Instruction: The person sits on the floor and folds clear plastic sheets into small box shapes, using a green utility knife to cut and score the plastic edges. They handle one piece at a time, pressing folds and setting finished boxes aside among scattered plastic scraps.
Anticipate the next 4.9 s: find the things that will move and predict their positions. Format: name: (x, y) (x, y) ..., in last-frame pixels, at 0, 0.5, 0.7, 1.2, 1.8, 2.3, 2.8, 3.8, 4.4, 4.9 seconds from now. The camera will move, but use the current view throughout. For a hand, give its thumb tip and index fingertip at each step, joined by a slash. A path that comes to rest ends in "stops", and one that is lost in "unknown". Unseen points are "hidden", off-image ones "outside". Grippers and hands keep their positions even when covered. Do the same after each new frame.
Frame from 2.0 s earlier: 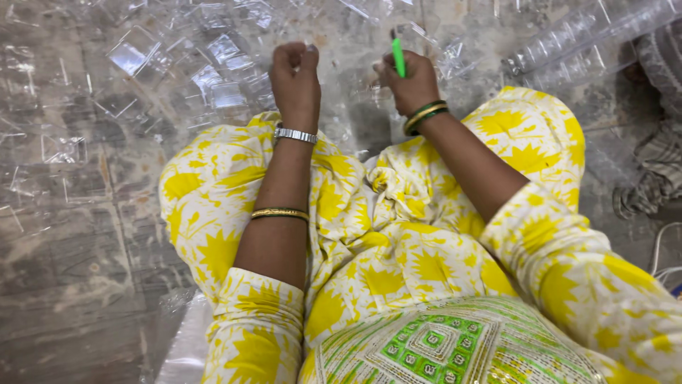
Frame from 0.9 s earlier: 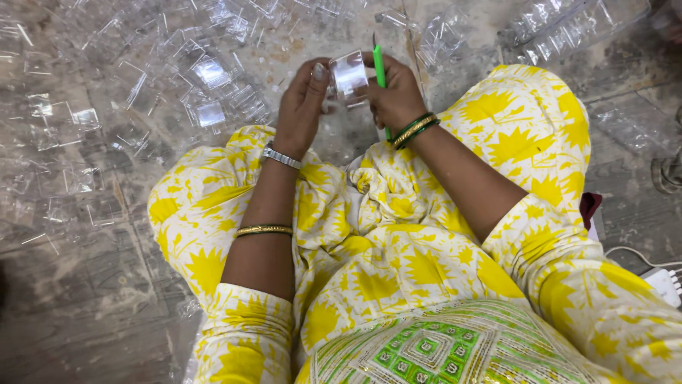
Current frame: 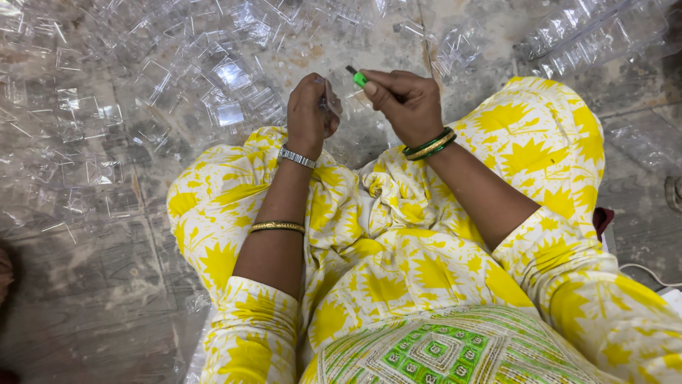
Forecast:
green utility knife: (362, 80) (387, 73) (381, 86) (377, 90) (376, 88) (350, 105) (393, 92) (438, 64) (417, 89) (384, 91)
clear plastic box: (331, 98) (339, 98) (339, 111) (328, 107) (328, 101) (302, 93) (350, 94) (417, 46) hidden hidden
clear plastic box: hidden hidden hidden hidden hidden hidden hidden (362, 113) (354, 103) (341, 104)
left hand: (317, 81)/(326, 96) (321, 84)/(330, 104) (329, 89)/(334, 115) (317, 86)/(323, 108) (311, 84)/(321, 105) (270, 76)/(282, 91) (329, 72)/(333, 99) (364, 134)/(360, 86) (315, 65)/(361, 77) (322, 70)/(355, 95)
right hand: (367, 89)/(362, 73) (392, 78)/(389, 63) (386, 89)/(385, 76) (382, 95)/(378, 79) (381, 93)/(378, 79) (357, 110)/(351, 99) (372, 97)/(369, 109) (417, 67)/(420, 60) (383, 108)/(382, 99) (386, 86)/(397, 97)

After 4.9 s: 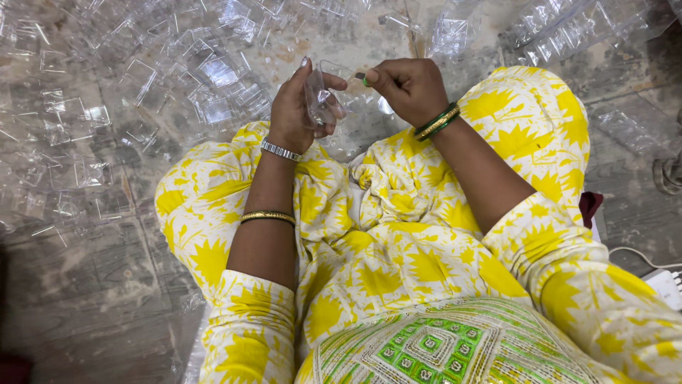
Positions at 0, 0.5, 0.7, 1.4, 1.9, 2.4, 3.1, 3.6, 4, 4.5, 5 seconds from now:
green utility knife: (367, 80) (360, 82) (352, 97) (354, 118) (423, 47) (487, 24) (390, 81) (408, 74) (413, 67) (417, 63) (389, 98)
clear plastic box: (324, 94) (321, 98) (315, 95) (303, 86) (402, 18) (470, 28) hidden hidden hidden hidden hidden
clear plastic box: hidden hidden hidden hidden hidden (290, 91) (340, 106) (354, 86) (348, 88) (362, 79) (330, 94)
left hand: (303, 60)/(338, 85) (300, 68)/(333, 87) (288, 65)/(323, 80) (266, 70)/(284, 64) (307, 61)/(273, 46) (312, 103)/(270, 75) (345, 137)/(327, 95) (339, 101)/(336, 67) (323, 89)/(345, 68) (319, 62)/(340, 75) (305, 63)/(324, 86)
right hand: (368, 74)/(379, 86) (361, 83)/(369, 94) (356, 96)/(365, 107) (348, 94)/(345, 130) (408, 49)/(409, 38) (488, 40)/(487, 16) (376, 91)/(377, 81) (379, 91)/(373, 73) (379, 88)/(380, 79) (384, 81)/(387, 75) (352, 115)/(356, 100)

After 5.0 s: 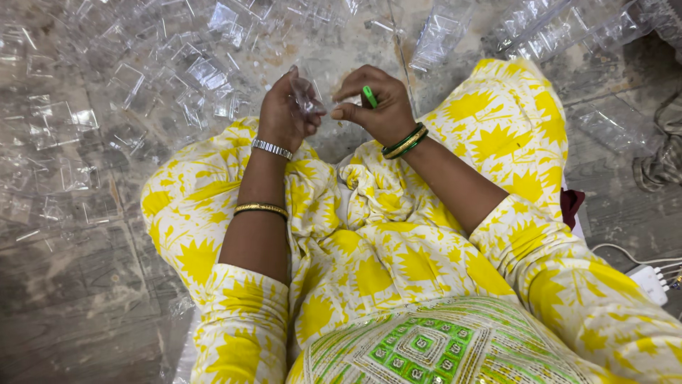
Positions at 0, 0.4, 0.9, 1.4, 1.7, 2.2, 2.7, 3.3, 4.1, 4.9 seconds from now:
green utility knife: (370, 97) (349, 83) (339, 93) (332, 92) (332, 97) (344, 115) (466, 23) (428, 47) (401, 61) (363, 79)
clear plastic box: (313, 94) (312, 96) (303, 91) (302, 101) (302, 98) (298, 85) (433, 8) hidden hidden hidden
clear plastic box: hidden hidden hidden hidden hidden hidden (367, 113) (361, 118) (337, 92) (331, 110)
left hand: (289, 64)/(309, 87) (300, 81)/(312, 97) (283, 72)/(290, 90) (269, 77)/(277, 86) (268, 78)/(278, 89) (263, 74)/(274, 80) (346, 99)/(333, 68) (351, 135)/(348, 109) (315, 79)/(325, 82) (324, 89)/(336, 109)
right hand: (334, 114)/(337, 99) (350, 80)/(356, 82) (340, 92)/(347, 94) (334, 89)/(337, 106) (335, 88)/(335, 112) (344, 89)/(335, 126) (449, 15)/(452, 12) (418, 55)/(419, 40) (374, 57)/(371, 59) (361, 76)/(369, 78)

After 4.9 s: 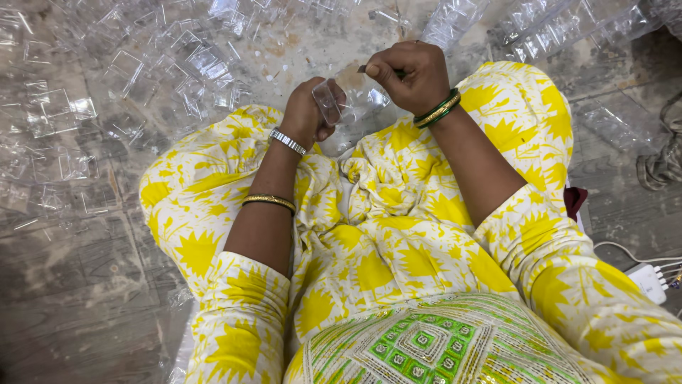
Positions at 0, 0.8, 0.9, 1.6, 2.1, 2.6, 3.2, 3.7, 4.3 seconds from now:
green utility knife: (367, 69) (352, 78) (347, 80) (376, 79) (489, 16) (474, 21) (397, 70) (376, 78) (389, 73)
clear plastic box: (334, 101) (319, 81) (314, 80) (333, 76) (460, 18) (447, 24) hidden hidden hidden
clear plastic box: hidden hidden hidden hidden hidden hidden (294, 98) (339, 80) (337, 90)
left hand: (326, 79)/(338, 100) (295, 69)/(310, 84) (286, 67)/(305, 78) (291, 63)/(317, 69) (305, 93)/(271, 73) (289, 98)/(252, 69) (294, 104)/(275, 74) (344, 89)/(330, 85) (305, 52)/(324, 74)
right hand: (365, 66)/(373, 68) (354, 78)/(365, 85) (348, 78)/(360, 92) (357, 83)/(351, 77) (477, 8)/(489, 19) (458, 12)/(476, 24) (378, 64)/(381, 53) (355, 85)/(359, 69) (366, 63)/(358, 84)

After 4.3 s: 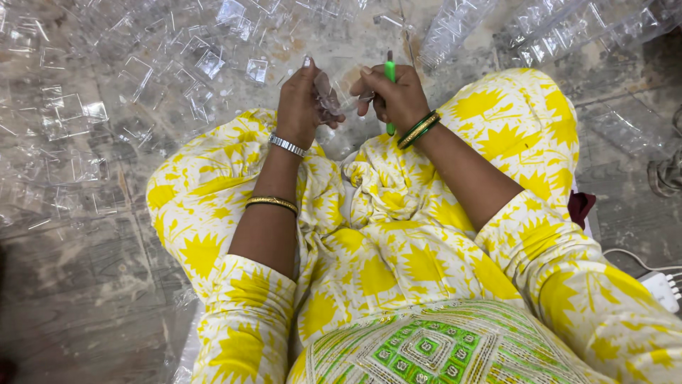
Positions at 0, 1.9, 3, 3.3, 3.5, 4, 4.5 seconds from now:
green utility knife: (390, 79) (397, 134) (380, 82) (408, 58) (532, 9) (543, 7) (355, 86)
clear plastic box: (339, 96) (341, 108) (329, 80) (371, 46) outside hidden hidden
left hand: (307, 59)/(326, 80) (306, 85)/(312, 95) (300, 60)/(313, 69) (306, 60)/(311, 58) (308, 57)/(305, 58) (324, 64)/(313, 61) (305, 76)/(298, 72)
right hand: (367, 69)/(360, 90) (367, 98)/(370, 108) (356, 83)/(358, 75) (393, 57)/(397, 29) outside outside (378, 94)/(366, 74)

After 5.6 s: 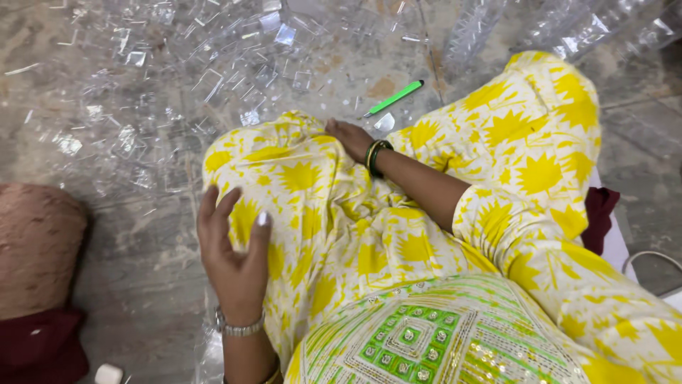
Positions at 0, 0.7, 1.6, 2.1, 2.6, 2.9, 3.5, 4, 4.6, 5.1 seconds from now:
stack of clear plastic boxes: (472, 30) (472, 30) (472, 30) hidden hidden hidden (551, 70) (609, 73) (593, 72) (593, 72)
left hand: (264, 218)/(238, 194) (288, 226)/(227, 211) (301, 260)/(228, 254) (295, 258)/(229, 250) (291, 213)/(229, 195) (291, 200)/(238, 185) (293, 204)/(244, 189) (283, 214)/(226, 198) (275, 212)/(213, 200) (281, 203)/(214, 185)
right hand: (326, 122)/(323, 137) (306, 122)/(314, 143) (328, 153)/(330, 154) (380, 117)/(379, 104) (488, 69)/(498, 62) (463, 56)/(476, 47) (526, 90)/(559, 62) (560, 106)/(606, 89) (416, 122)/(426, 86) (377, 94)/(376, 91)

